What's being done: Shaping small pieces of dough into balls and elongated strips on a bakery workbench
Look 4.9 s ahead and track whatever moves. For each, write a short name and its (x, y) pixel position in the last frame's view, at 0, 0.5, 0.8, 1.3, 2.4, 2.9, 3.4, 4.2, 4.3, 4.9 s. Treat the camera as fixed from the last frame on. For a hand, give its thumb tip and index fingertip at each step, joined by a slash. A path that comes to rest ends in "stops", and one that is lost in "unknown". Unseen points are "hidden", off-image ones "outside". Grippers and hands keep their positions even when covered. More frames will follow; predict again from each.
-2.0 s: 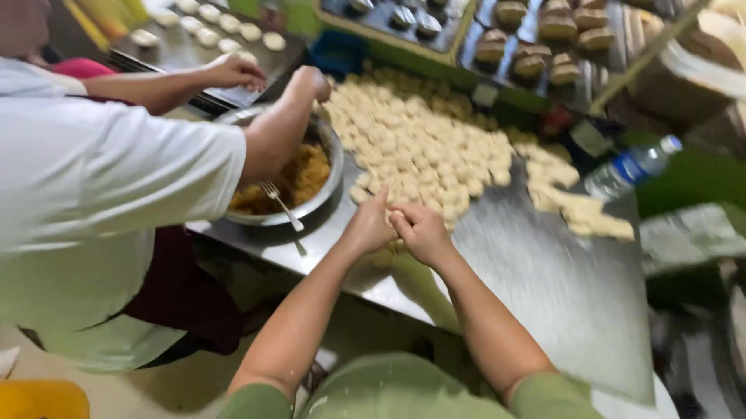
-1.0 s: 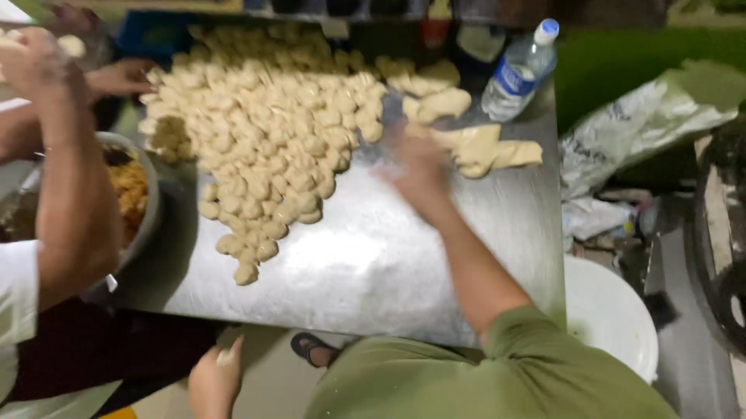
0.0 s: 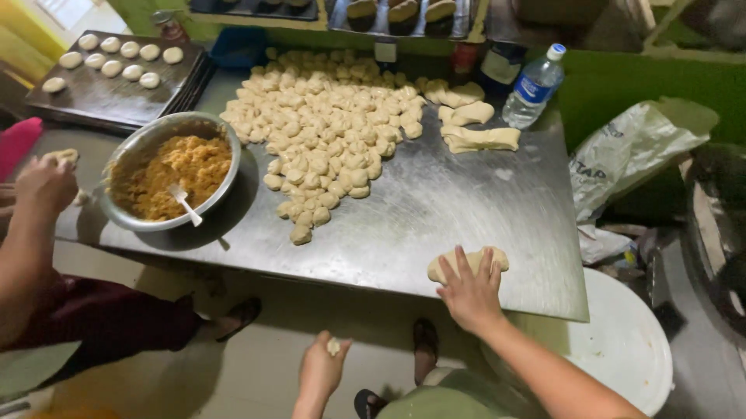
small dough remnant: (333, 346) (420, 317) (498, 275) (447, 242) hidden hidden hidden hidden hidden hidden
dough strip: (466, 264) (468, 221) (485, 249) (474, 232) (360, 249) (320, 258) (322, 242) (304, 248) (296, 240) (304, 252)
left hand: (349, 342)/(334, 348) (438, 306)/(410, 271) (508, 267)/(489, 239) (462, 234)/(436, 220) (361, 210)/(356, 213) (326, 224)/(296, 227) (326, 236)/(318, 233) (299, 235)/(280, 203) (301, 235)/(293, 217) (293, 221)/(277, 226)
right hand: (438, 290)/(441, 257) (436, 214)/(444, 195) (483, 278)/(470, 246) (503, 242)/(503, 211) (344, 220)/(345, 207) (317, 204)/(319, 179) (308, 221)/(296, 217) (289, 229)/(288, 224) (296, 225)/(284, 217) (299, 270)/(304, 266)

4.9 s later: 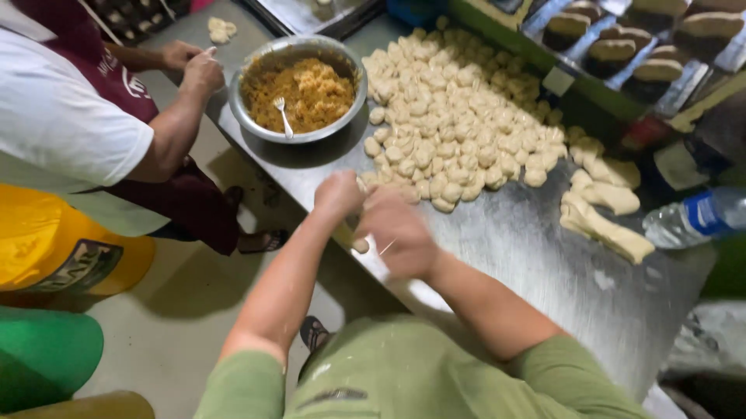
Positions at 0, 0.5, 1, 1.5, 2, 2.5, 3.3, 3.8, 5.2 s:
dough strip: (361, 221) (363, 242) (338, 201) (357, 201) (376, 200) (382, 204) (390, 210) (366, 211) (360, 219)
left hand: (370, 189)/(353, 184) (379, 207)/(379, 202) (355, 193)/(345, 153) (379, 188)/(377, 190) (391, 199)/(367, 163) (369, 188)/(366, 191) (398, 223)/(404, 192) (366, 189)/(357, 192) (388, 227)/(356, 217)
right hand: (351, 243)/(358, 242) (377, 188)/(375, 189) (365, 147)/(371, 122) (362, 168)/(369, 182) (390, 144)/(410, 122) (356, 160)/(357, 177) (398, 206)/(396, 195) (357, 209)/(367, 215) (460, 100)/(483, 98)

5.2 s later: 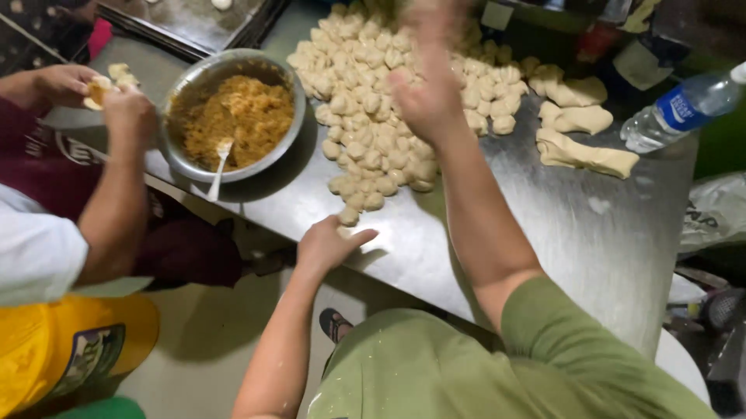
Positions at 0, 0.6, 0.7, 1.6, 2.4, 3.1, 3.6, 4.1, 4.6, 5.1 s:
dough strip: (344, 233) (338, 290) (353, 275) (377, 335) (510, 312) (497, 300) (479, 310) outside (497, 324) (476, 217)
long folded dough strip: (586, 156) (589, 139) (582, 136) (515, 296) (539, 284) (531, 287) (523, 298) (529, 260) (534, 274) (544, 230)
left hand: (375, 233)/(340, 231) (363, 282)/(333, 303) (379, 273)/(350, 286) (400, 344)/(381, 330) (526, 306)/(521, 300) (507, 305)/(506, 298) (484, 317)/(485, 309) outside (510, 313)/(507, 308) (487, 210)/(471, 186)
right hand: (402, 80)/(427, 73) (554, 145)/(574, 137) (566, 142)/(581, 144) (494, 292)/(509, 288) (511, 296)/(520, 294) (510, 300)/(516, 297) (512, 307)/(517, 301) (484, 237)/(508, 208) (522, 298)/(524, 264) (562, 215)/(580, 193)

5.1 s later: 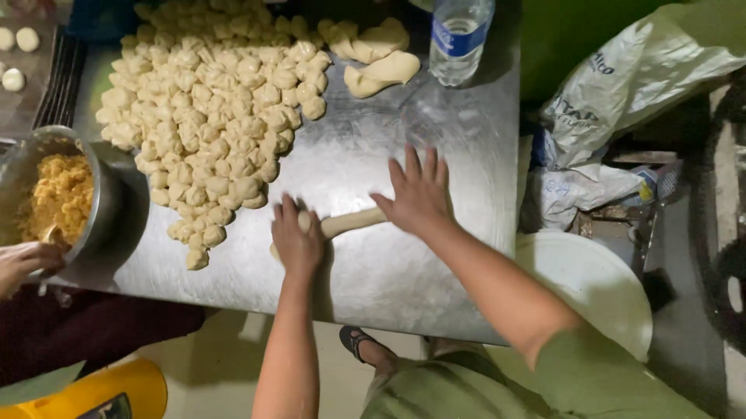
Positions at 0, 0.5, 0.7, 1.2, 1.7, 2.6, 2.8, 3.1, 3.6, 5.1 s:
dough strip: (304, 221) (335, 310) (391, 292) hidden hidden hidden hidden hidden hidden hidden
long folded dough strip: (353, 220) (368, 263) (329, 285) (288, 286) (281, 248) (304, 276) (305, 265) (301, 267) (274, 263) (267, 274)
left hand: (314, 210)/(286, 193) (359, 305)/(338, 289) (406, 296)/(384, 235) (309, 227)/(301, 230) (256, 197)/(263, 203) (307, 223)/(306, 227) (307, 230)/(286, 205) (309, 233)/(305, 218) (266, 242)/(256, 218) (250, 237)/(250, 235)
right hand: (371, 196)/(393, 162) (439, 251)/(438, 236) (391, 274)/(383, 269) (270, 242)/(283, 218) (244, 257)/(258, 259) (297, 245)/(317, 251) (287, 235)/(301, 223) (288, 214)/(285, 207) (238, 249)/(250, 224) (241, 271)/(263, 272)

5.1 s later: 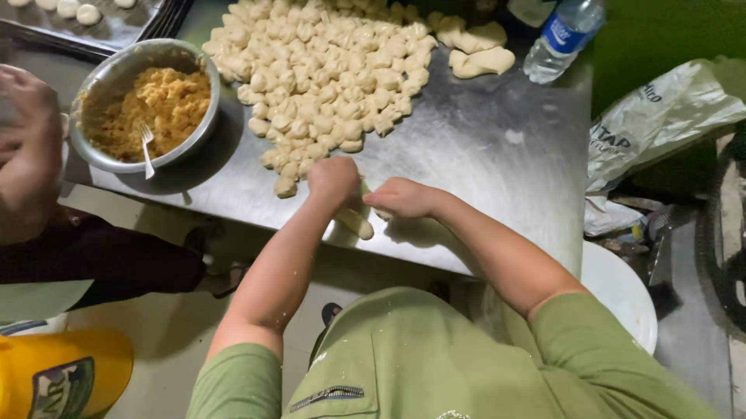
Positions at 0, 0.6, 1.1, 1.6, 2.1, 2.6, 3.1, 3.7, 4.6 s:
long folded dough strip: (353, 219) (353, 231) (347, 212) (314, 201) (280, 190) (336, 187) (371, 182) (340, 178) (350, 169)
left hand: (350, 179)/(344, 181) (372, 195)/(363, 195) (368, 191)/(337, 160) (377, 185)/(370, 187) (331, 192)/(306, 183) (357, 188)/(335, 174) (385, 195)/(372, 190) (359, 187)/(333, 175) (365, 176)/(341, 172)
right hand: (367, 191)/(374, 203) (356, 167)/(358, 164) (363, 178)/(357, 160) (350, 161)/(363, 181) (341, 218)/(345, 219) (366, 183)/(363, 170) (384, 171)/(368, 168) (365, 175)/(375, 161) (376, 180)/(377, 168)

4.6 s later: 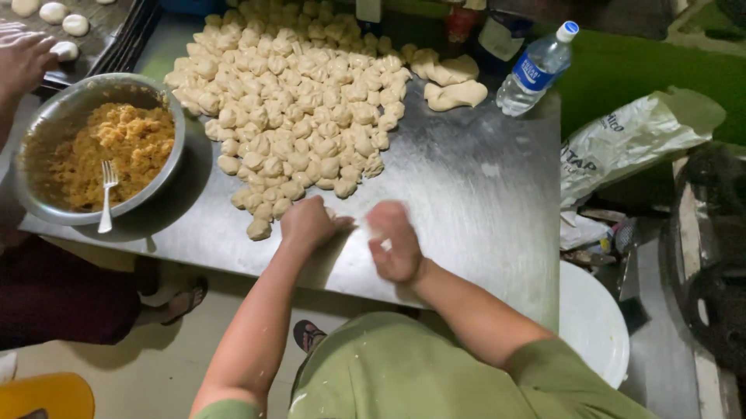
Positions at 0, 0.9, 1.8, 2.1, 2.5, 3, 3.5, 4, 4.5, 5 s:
long folded dough strip: (329, 214) (306, 241) (304, 252) (303, 247) (302, 247) (299, 246) (320, 292) (427, 225) (420, 229) (441, 308)
short thick dough strip: (456, 95) (456, 95) (454, 90) (459, 86) (461, 274) (456, 231) (448, 280) (458, 235) (455, 232) (466, 267)
left hand: (344, 222)/(319, 215) (297, 240)/(296, 245) (309, 239)/(296, 250) (311, 232)/(300, 239) (308, 236)/(294, 245) (304, 241)/(291, 248) (336, 280)/(328, 271) (439, 218)/(427, 204) (432, 221)/(416, 212) (462, 302)/(447, 294)
right hand: (357, 240)/(358, 226) (275, 327)/(284, 329) (426, 92)/(470, 70) (461, 74)/(468, 83) (460, 267)/(471, 259) (434, 202)/(465, 193) (427, 307)/(439, 275) (445, 229)/(444, 211) (452, 222)/(457, 191) (512, 269)/(508, 256)

